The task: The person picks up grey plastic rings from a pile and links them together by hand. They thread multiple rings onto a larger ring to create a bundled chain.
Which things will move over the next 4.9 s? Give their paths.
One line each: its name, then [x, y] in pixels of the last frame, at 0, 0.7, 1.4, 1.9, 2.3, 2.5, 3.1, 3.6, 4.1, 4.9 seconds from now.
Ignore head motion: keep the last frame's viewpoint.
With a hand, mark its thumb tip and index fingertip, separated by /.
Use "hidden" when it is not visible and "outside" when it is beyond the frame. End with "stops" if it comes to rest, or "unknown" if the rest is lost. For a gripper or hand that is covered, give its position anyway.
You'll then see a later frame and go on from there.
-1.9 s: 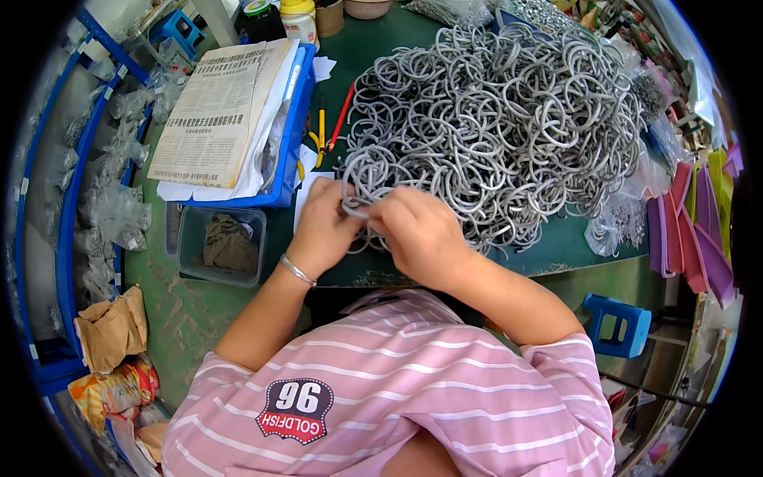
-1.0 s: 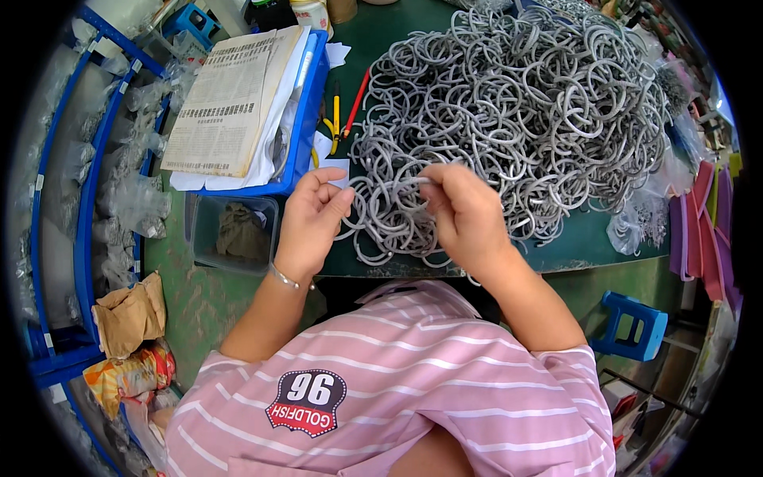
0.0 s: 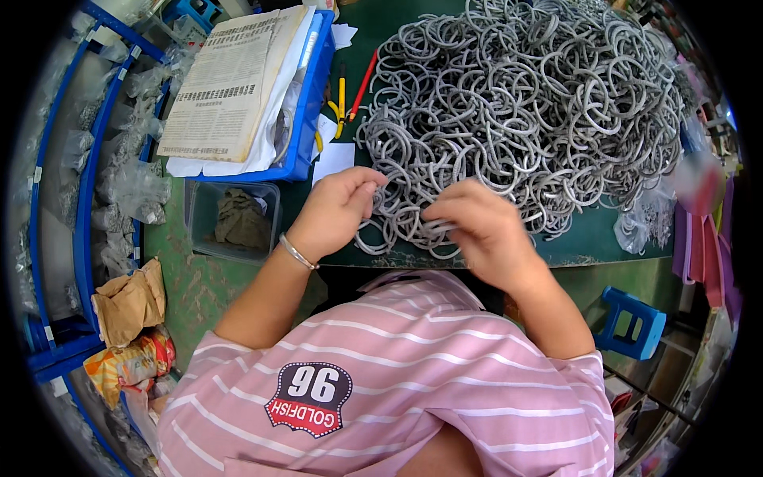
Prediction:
bunch of grey rings: [372, 191] [311, 197] [321, 191] [354, 230] [348, 231] [329, 212] [347, 275] [351, 226] [369, 215] [448, 219]
bunch of grey rings: [436, 227] [412, 226] [447, 268] [462, 255] [460, 246] [458, 243] [479, 242] [486, 236] [464, 237] [469, 231]
white paper slip: [334, 167] [334, 167] [334, 167] [334, 167] [329, 198] [348, 230] [336, 207] stops
left hand: [372, 189]/[382, 185] [321, 210]/[318, 182] [329, 194]/[326, 170] [359, 255]/[370, 211] [348, 244]/[347, 194] [312, 204]/[311, 176] [351, 244]/[365, 247] [345, 199]/[350, 189] [359, 185]/[372, 176] [430, 170]/[447, 179]
right hand: [458, 225]/[435, 211] [446, 225]/[435, 211] [459, 268]/[449, 254] [473, 256]/[473, 244] [471, 247]/[473, 232] [476, 250]/[471, 225] [494, 245]/[487, 227] [491, 242]/[487, 227] [482, 240]/[473, 219] [455, 218]/[473, 170]

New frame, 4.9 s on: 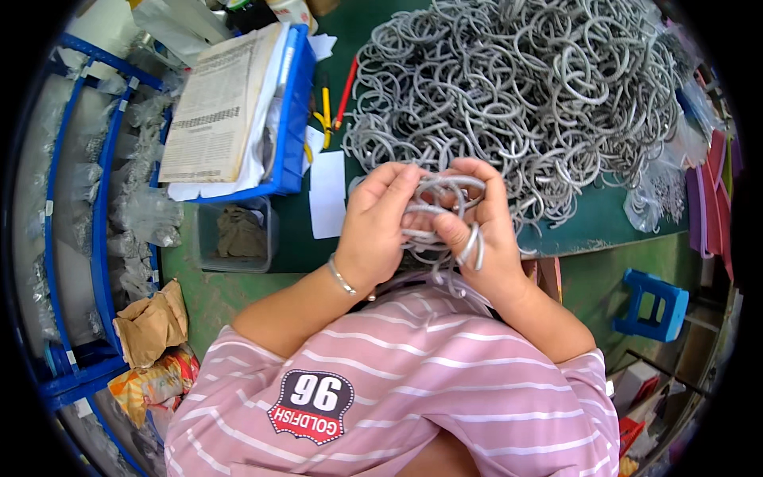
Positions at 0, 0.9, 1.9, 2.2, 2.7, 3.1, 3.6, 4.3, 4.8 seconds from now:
stack of newspapers and white sheets: [224, 110] [224, 110] [224, 110] [216, 111] [218, 115] [213, 103] [252, 117] stops
bunch of grey rings: [432, 217] [556, 283] hidden hidden hidden hidden hidden hidden hidden
bunch of grey rings: [455, 227] [556, 283] hidden hidden hidden hidden hidden hidden hidden
tangled clump of grey rings: hidden hidden hidden hidden hidden hidden [358, 127] [426, 163] [411, 156]
left hand: [407, 169]/[428, 175] [292, 122]/[296, 111] [257, 146]/[225, 124] [258, 149]/[239, 132] [260, 155]/[243, 132] [228, 135]/[239, 103] [345, 189]/[314, 129] [416, 215]/[399, 111] [410, 145]/[392, 122]
right hand: [435, 216]/[453, 163] [567, 276]/[569, 264] [525, 294]/[529, 289] [520, 294]/[525, 285] [488, 263]/[496, 246] [369, 131]/[382, 113] [373, 142]/[368, 110] [435, 172]/[447, 119] [425, 198]/[431, 127]

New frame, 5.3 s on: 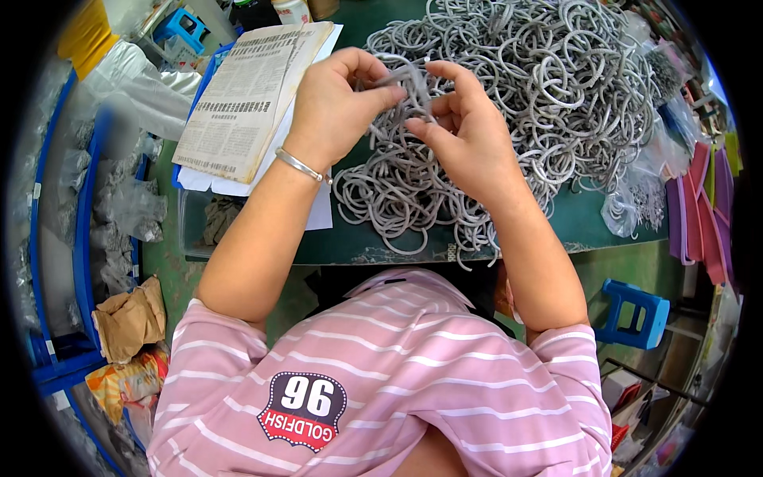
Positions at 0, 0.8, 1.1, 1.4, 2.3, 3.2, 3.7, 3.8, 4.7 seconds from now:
bundle of grey rings: hidden hidden hidden hidden [431, 210] [396, 190] [413, 204] [412, 184] [430, 162]
small bunch of grey rings: hidden hidden hidden hidden [344, 167] [355, 139] [362, 121] [354, 125] [362, 223]
tangled clump of grey rings: [405, 95] [383, 144] [386, 143] [374, 142] hidden hidden hidden hidden hidden
left hand: [397, 97]/[386, 79] [370, 157]/[366, 147] [375, 143]/[370, 138] [366, 161]/[370, 152] [357, 175]/[343, 141] [362, 103]/[363, 104] [377, 123]/[385, 107] [370, 128]/[377, 104] [371, 227]/[362, 207]
right hand: [414, 120]/[427, 85] [405, 130]/[419, 129] [405, 155]/[413, 137] [388, 153]/[385, 137] [428, 218]/[414, 194] [400, 176]/[407, 173] [407, 181]/[413, 172] [417, 185]/[416, 173] [436, 159]/[434, 154]

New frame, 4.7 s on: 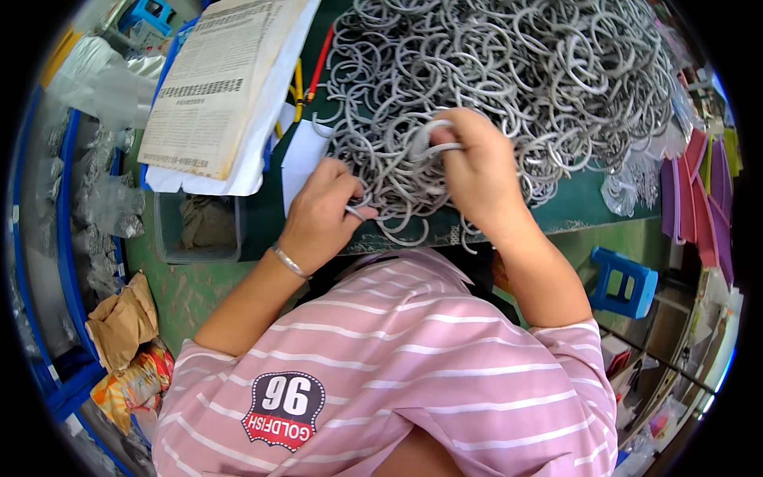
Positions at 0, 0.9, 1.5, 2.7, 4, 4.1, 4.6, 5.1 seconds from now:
bundle of grey rings: [434, 141] [435, 167] [476, 138] [452, 212] [444, 210] [463, 214] [489, 215] [491, 261]
small bunch of grey rings: [355, 209] [348, 142] [328, 153] [321, 185] [379, 203] [357, 223] [356, 201] [351, 209]
left hand: [366, 211]/[355, 191] [360, 135]/[346, 130] [343, 137]/[336, 142] [327, 176]/[320, 171] [369, 193]/[377, 183] [359, 198]/[366, 192] [365, 201]/[366, 189] [354, 208]/[351, 204]
right hand: [441, 137]/[438, 131] [449, 167]/[438, 151] [486, 132]/[489, 118] [461, 208]/[449, 201] [460, 197]/[460, 190] [476, 196]/[471, 186] [510, 203]/[500, 188] [497, 259]/[493, 248]

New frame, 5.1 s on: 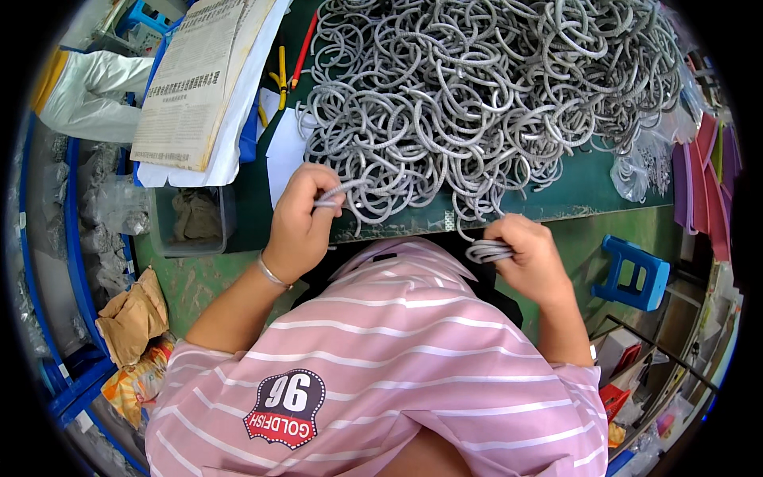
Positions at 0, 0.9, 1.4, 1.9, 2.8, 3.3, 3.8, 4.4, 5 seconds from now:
bundle of grey rings: [489, 250] [478, 255] [520, 272] [485, 252] [528, 243] [511, 237] [476, 256] [483, 253] [517, 280]
small bunch of grey rings: [335, 196] [322, 194] [315, 197] [326, 216] [301, 227] [335, 232] [332, 241] [425, 267] [416, 259]
left hand: [338, 194]/[335, 191] [335, 184]/[338, 177] [321, 185]/[325, 183] [310, 187]/[314, 186] [310, 218]/[291, 219] [332, 228]/[327, 213] [334, 236]/[329, 229] [439, 252]/[448, 227] [418, 230]/[435, 223]
right hand: [496, 248]/[491, 236] [496, 253]/[490, 242] [528, 263]/[515, 250] [495, 249]/[482, 234] [541, 241]/[530, 222] [522, 234]/[508, 219] [495, 250]/[475, 241] [491, 257]/[481, 245] [503, 274]/[510, 264]

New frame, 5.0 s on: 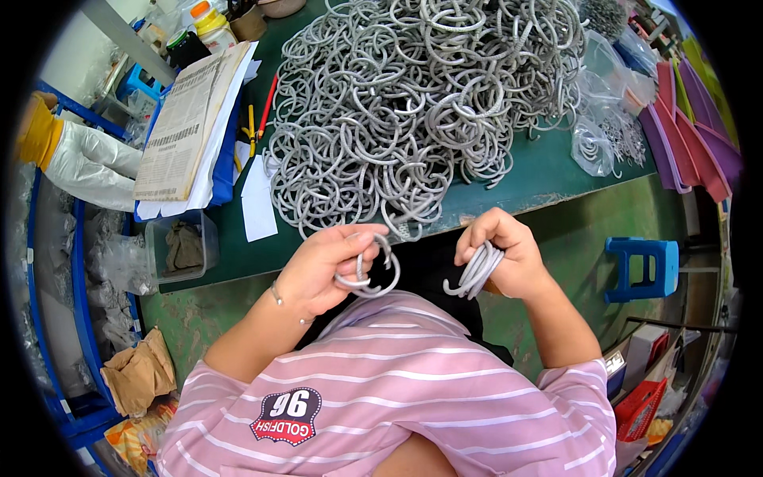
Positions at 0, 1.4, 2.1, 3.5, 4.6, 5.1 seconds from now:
grey open ring: hidden hidden hidden [405, 222] [379, 227] [381, 227]
grey open ring: hidden hidden hidden hidden [414, 220] [449, 182]
left hand: [366, 236]/[386, 232] [415, 254]/[420, 248] [341, 238]/[344, 209] [393, 222]/[401, 225] [371, 228]/[377, 216] [371, 226]/[373, 208]
right hand: [461, 266]/[465, 254] [508, 248]/[507, 235] [422, 258]/[419, 249] [428, 239]/[429, 227] [438, 225]/[440, 219] [463, 185]/[460, 185]

